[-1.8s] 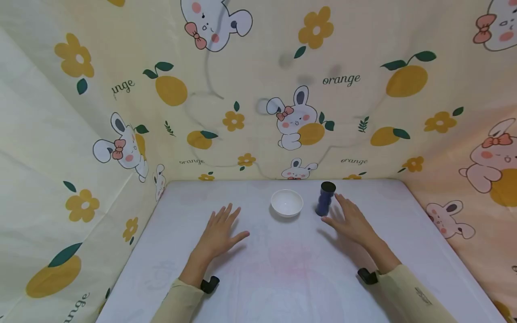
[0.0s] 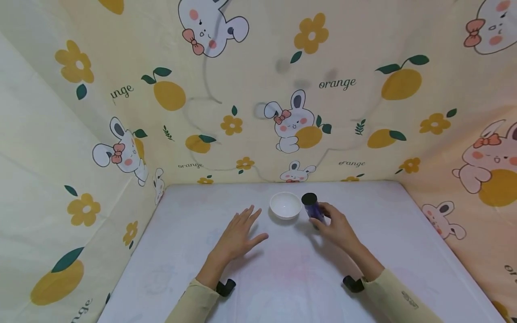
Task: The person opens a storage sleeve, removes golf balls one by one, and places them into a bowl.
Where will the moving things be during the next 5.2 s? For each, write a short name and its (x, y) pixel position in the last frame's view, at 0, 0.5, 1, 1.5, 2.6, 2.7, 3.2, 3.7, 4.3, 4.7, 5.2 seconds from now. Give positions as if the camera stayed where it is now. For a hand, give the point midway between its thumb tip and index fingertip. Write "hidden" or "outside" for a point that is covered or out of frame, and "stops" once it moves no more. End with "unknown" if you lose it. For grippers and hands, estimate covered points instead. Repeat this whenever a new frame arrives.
clear plastic storage tube: (314, 212) (308, 222) (297, 230) (295, 233) stops
black tube cap: (309, 199) (293, 212) (279, 224) (276, 227) (273, 229) stops
blue golf ball: (312, 207) (300, 217) (288, 228) (286, 230) (282, 232) stops
blue golf ball: (316, 214) (308, 223) (299, 231) (297, 234) stops
blue golf ball: (319, 220) (316, 228) (308, 235) stops
right hand: (317, 212) (308, 223) (299, 231) (298, 235) stops

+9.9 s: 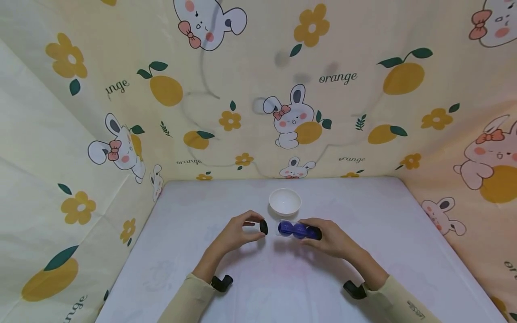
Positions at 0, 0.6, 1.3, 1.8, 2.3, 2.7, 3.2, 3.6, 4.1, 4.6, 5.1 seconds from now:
black tube cap: (263, 227) (258, 236) (252, 239) stops
left hand: (269, 227) (263, 235) (255, 238) (255, 238) (266, 229) (275, 226) (281, 228) stops

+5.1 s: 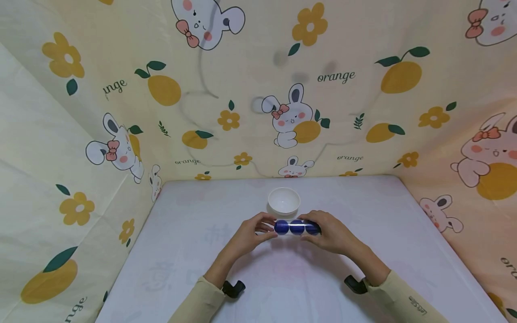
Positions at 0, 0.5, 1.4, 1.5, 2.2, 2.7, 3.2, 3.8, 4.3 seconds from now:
blue golf ball: (281, 227) (275, 228) (271, 221) (270, 219) (270, 211) (272, 208) (274, 205) (278, 205) (285, 206)
left hand: (282, 227) (280, 228) (277, 220) (276, 218) (276, 210) (278, 207) (281, 204) (282, 202) (278, 210)

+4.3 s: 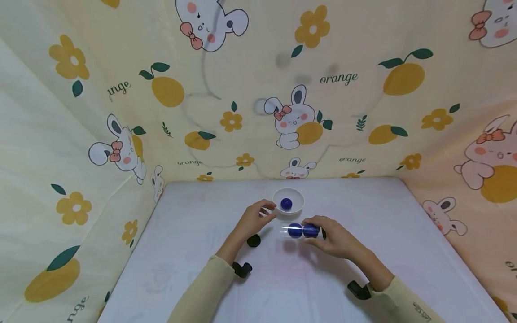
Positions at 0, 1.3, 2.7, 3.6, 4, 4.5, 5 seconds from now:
blue golf ball: (296, 231) (298, 228) (284, 227) (278, 227) (276, 225) (274, 219) (274, 213)
blue golf ball: (311, 231) (314, 229) (301, 228) (295, 228) (295, 229) (297, 230) (299, 231)
left hand: (280, 211) (286, 227) (286, 227) (283, 226) (281, 224) (279, 218) (280, 212)

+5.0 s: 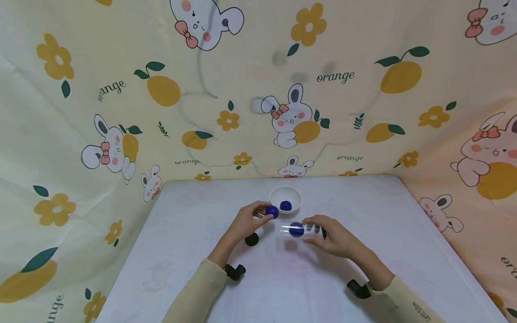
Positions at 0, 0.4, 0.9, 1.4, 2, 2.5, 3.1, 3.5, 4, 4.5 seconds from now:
blue golf ball: (271, 212) (274, 208) (276, 203) (279, 202) stops
blue golf ball: (296, 230) (296, 231) (296, 230) (297, 230) (298, 230) (308, 230) (315, 231) (315, 231) (314, 230) (298, 229)
left hand: (278, 211) (280, 207) (282, 201) (284, 200) (280, 209) (281, 218) (282, 227) stops

